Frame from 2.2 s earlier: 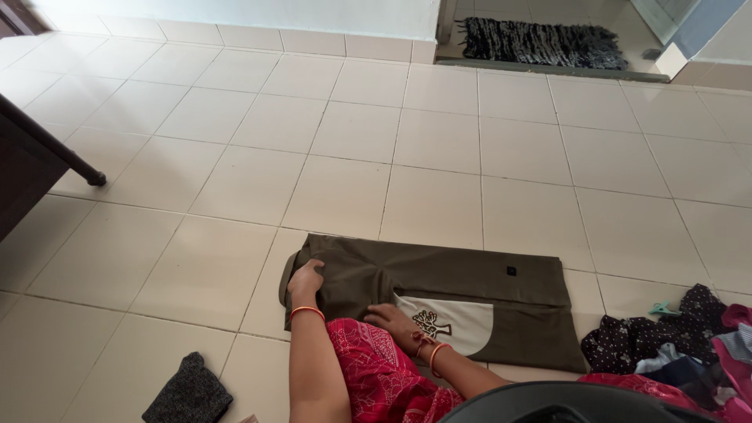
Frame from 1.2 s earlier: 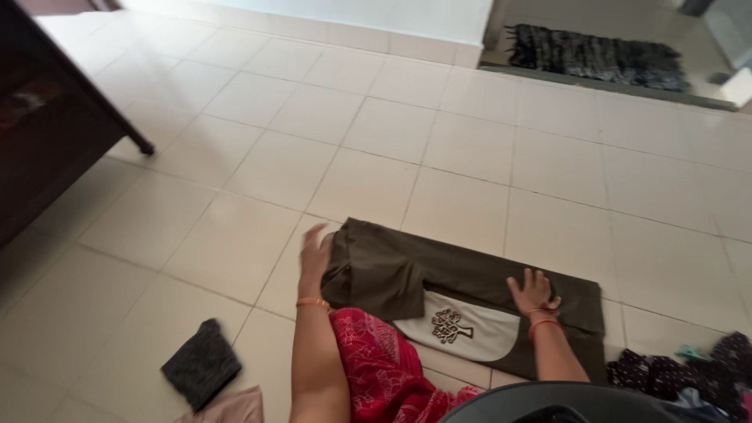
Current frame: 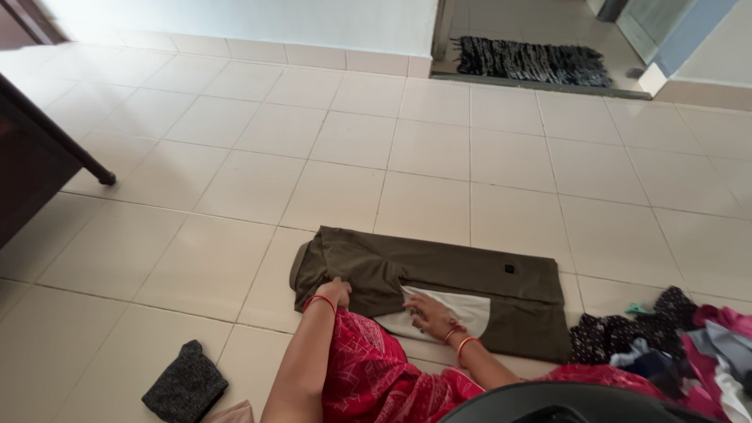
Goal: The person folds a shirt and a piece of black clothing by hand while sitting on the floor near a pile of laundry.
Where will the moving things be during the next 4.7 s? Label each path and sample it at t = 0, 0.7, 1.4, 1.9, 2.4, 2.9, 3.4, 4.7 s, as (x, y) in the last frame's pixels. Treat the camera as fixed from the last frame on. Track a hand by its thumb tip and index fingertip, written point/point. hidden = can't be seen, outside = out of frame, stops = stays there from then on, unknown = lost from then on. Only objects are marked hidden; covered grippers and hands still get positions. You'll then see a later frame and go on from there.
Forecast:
olive green collared shirt: (429, 294) (421, 300) (423, 292) (421, 292) (422, 291) (416, 298) (392, 293) (389, 291)
left hand: (345, 313)/(350, 290) (404, 313)/(410, 293) (417, 312)/(416, 276) (413, 309)/(414, 277) (416, 309)/(415, 277) (417, 292)/(412, 269) (421, 271)/(420, 270) (413, 290)/(421, 271)
right hand: (411, 319)/(404, 306) (558, 309)/(571, 308) (563, 297)/(578, 306) (556, 301)/(578, 306) (558, 296)/(576, 296) (546, 285)/(560, 281) (433, 288)/(446, 280) (456, 293)/(469, 275)

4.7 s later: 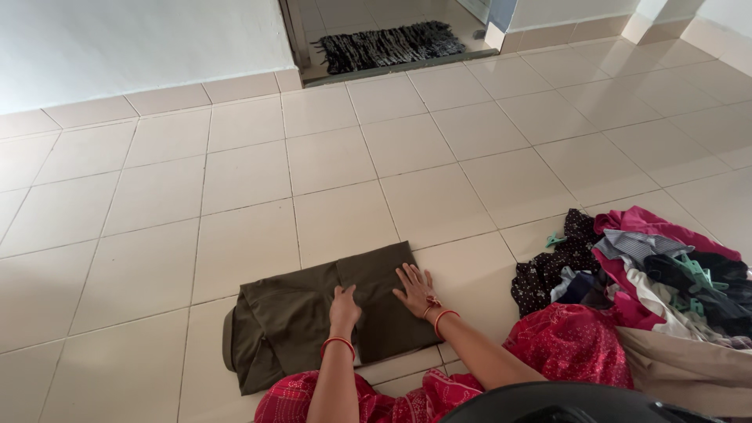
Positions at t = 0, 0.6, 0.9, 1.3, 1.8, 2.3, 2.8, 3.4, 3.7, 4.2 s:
olive green collared shirt: (329, 317) (328, 310) (331, 312) (329, 313) (334, 314) (352, 305) (419, 266) (400, 282) (395, 285) (392, 283)
left hand: (353, 305)/(354, 282) (390, 312)/(369, 279) (391, 314)/(370, 281) (390, 317)/(371, 281) (392, 323)/(373, 283) (391, 307)/(378, 278) (345, 267)/(352, 266) (358, 271)/(341, 267) (365, 290)/(351, 270) (388, 287)/(374, 265)
right hand: (393, 288)/(398, 265) (375, 268)/(377, 243) (378, 272)/(384, 250) (393, 304)/(398, 275) (405, 284)/(418, 264) (421, 262)/(430, 250) (471, 212)/(472, 205) (359, 303)/(362, 293) (397, 264)/(403, 245) (397, 251)/(406, 231)

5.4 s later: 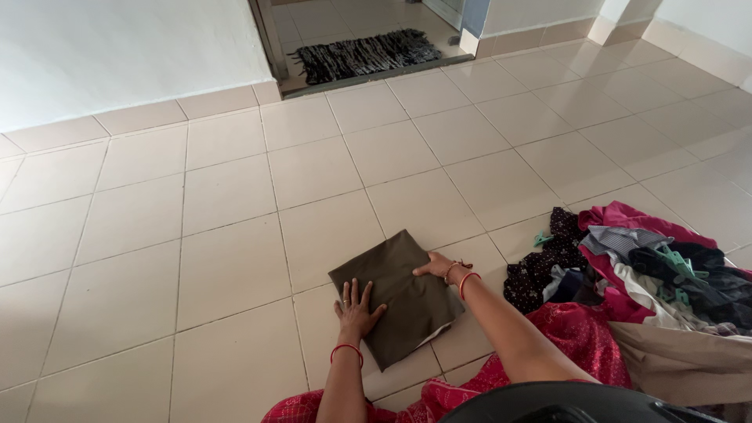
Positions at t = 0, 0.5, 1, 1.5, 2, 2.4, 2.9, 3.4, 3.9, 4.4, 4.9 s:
olive green collared shirt: (395, 297) (403, 219) (407, 308) (404, 338) (408, 334) (405, 317) (409, 324) stops
left hand: (385, 307)/(369, 282) (349, 280)/(350, 276) (377, 335)/(345, 305) (362, 372)/(338, 336) (360, 311)/(345, 312) (357, 292)/(352, 293) (369, 309)/(359, 298) (411, 327)/(391, 316) (412, 322)/(394, 312) (406, 312)/(401, 312) (395, 317)/(388, 309)
right hand: (412, 272)/(414, 260) (409, 232)/(392, 216) (422, 354)/(416, 322) (450, 331)/(455, 310) (441, 309)/(449, 296) (445, 287)/(449, 278) (450, 302)/(456, 288) (458, 332)/(455, 308) (430, 346)/(428, 322) (419, 350)/(416, 320) (413, 347)/(409, 319)

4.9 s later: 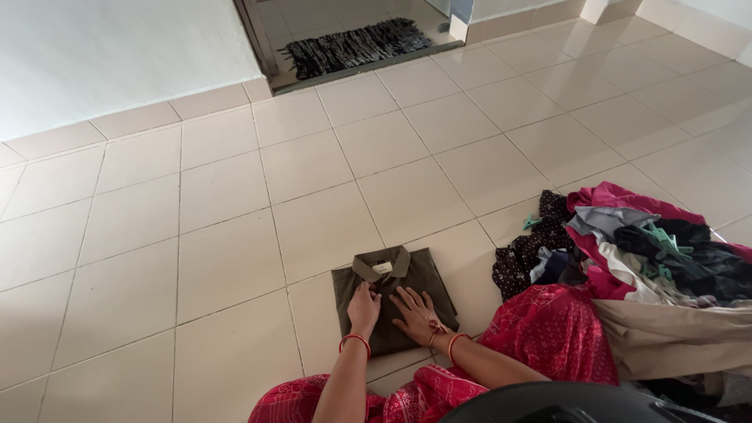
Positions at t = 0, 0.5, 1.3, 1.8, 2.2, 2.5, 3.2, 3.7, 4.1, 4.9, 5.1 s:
olive green collared shirt: (391, 301) (388, 300) (389, 302) (388, 299) (384, 298) (383, 297) (397, 305) (391, 306) (391, 310) (389, 309) (371, 312)
left hand: (379, 295)/(372, 288) (354, 282)/(352, 273) (339, 277)/(328, 278) (335, 277)/(326, 271) (372, 285)/(351, 272) (372, 289)/(350, 272) (396, 321)/(392, 315) (403, 349)/(390, 334) (410, 338)/(410, 341) (386, 329)/(369, 322) (366, 320)/(345, 312)
right hand: (396, 322)/(392, 297) (386, 310)/(384, 285) (386, 309)/(384, 285) (385, 308)/(384, 283) (401, 279)/(409, 257) (399, 281)/(410, 256) (445, 312)/(460, 310) (445, 324)/(457, 308) (433, 313)/(443, 300) (431, 305)/(443, 304) (432, 306)/(443, 305)

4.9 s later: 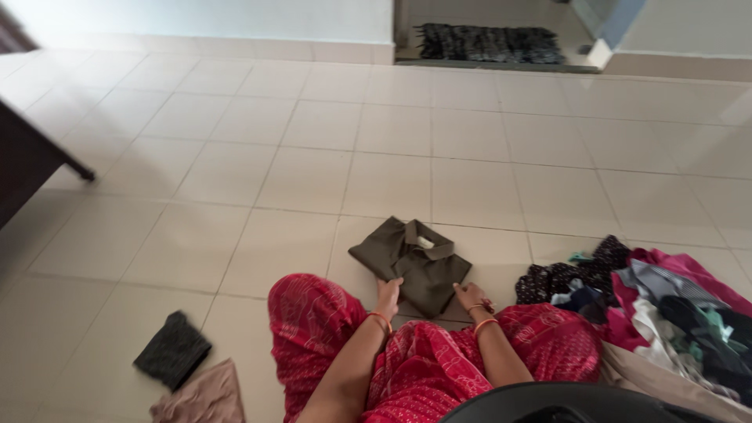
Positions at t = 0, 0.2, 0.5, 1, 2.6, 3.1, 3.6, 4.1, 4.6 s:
olive green collared shirt: (414, 266) (397, 257) (315, 228) (202, 250) hidden hidden hidden (239, 232) (239, 232)
black garment: (705, 335) (705, 335) (705, 335) (705, 335) (705, 335) (705, 335) (705, 335) (746, 357) (659, 286)
left hand: (403, 273)/(393, 264) (391, 258)/(378, 246) (316, 223)/(295, 221) (212, 241)/(181, 247) unknown
right hand: (450, 279)/(462, 286) (450, 281)/(461, 287) (447, 282)/(458, 288) (445, 282)/(455, 288) (568, 283)/(576, 279) (664, 327)/(678, 332) (725, 353)/outside (731, 336)/(730, 347) (613, 234)/(622, 223)

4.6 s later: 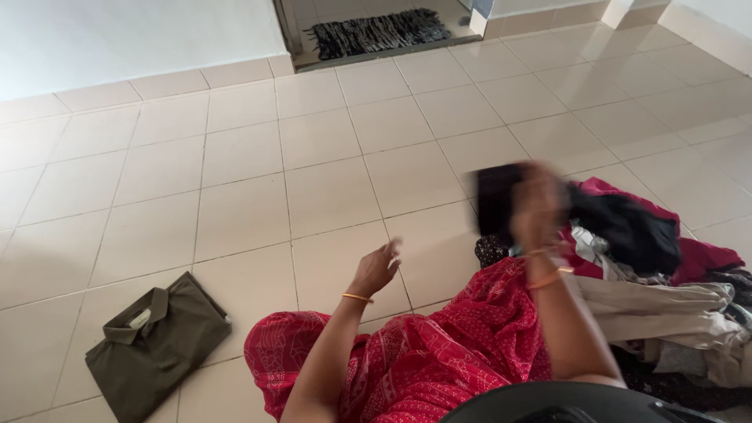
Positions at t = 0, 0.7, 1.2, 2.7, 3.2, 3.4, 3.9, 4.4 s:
black garment: (582, 211) (394, 236) (373, 237) (373, 255) (362, 239) (350, 231) (315, 264) (320, 262)
left hand: (399, 261)/(398, 245) (299, 237)/(306, 230) (316, 243)/(297, 231) (368, 261)/(367, 261) (374, 258)/(354, 236) (293, 235)/(305, 223) (284, 240)/(279, 248) (336, 261)/(323, 267)
right hand: (533, 178)/(537, 166) (414, 242)/(404, 226) (426, 201)/(421, 187) (426, 255)/(422, 240) (368, 223)/(363, 218) (368, 240)/(364, 232) (396, 275)/(395, 256) (364, 285)/(360, 274)

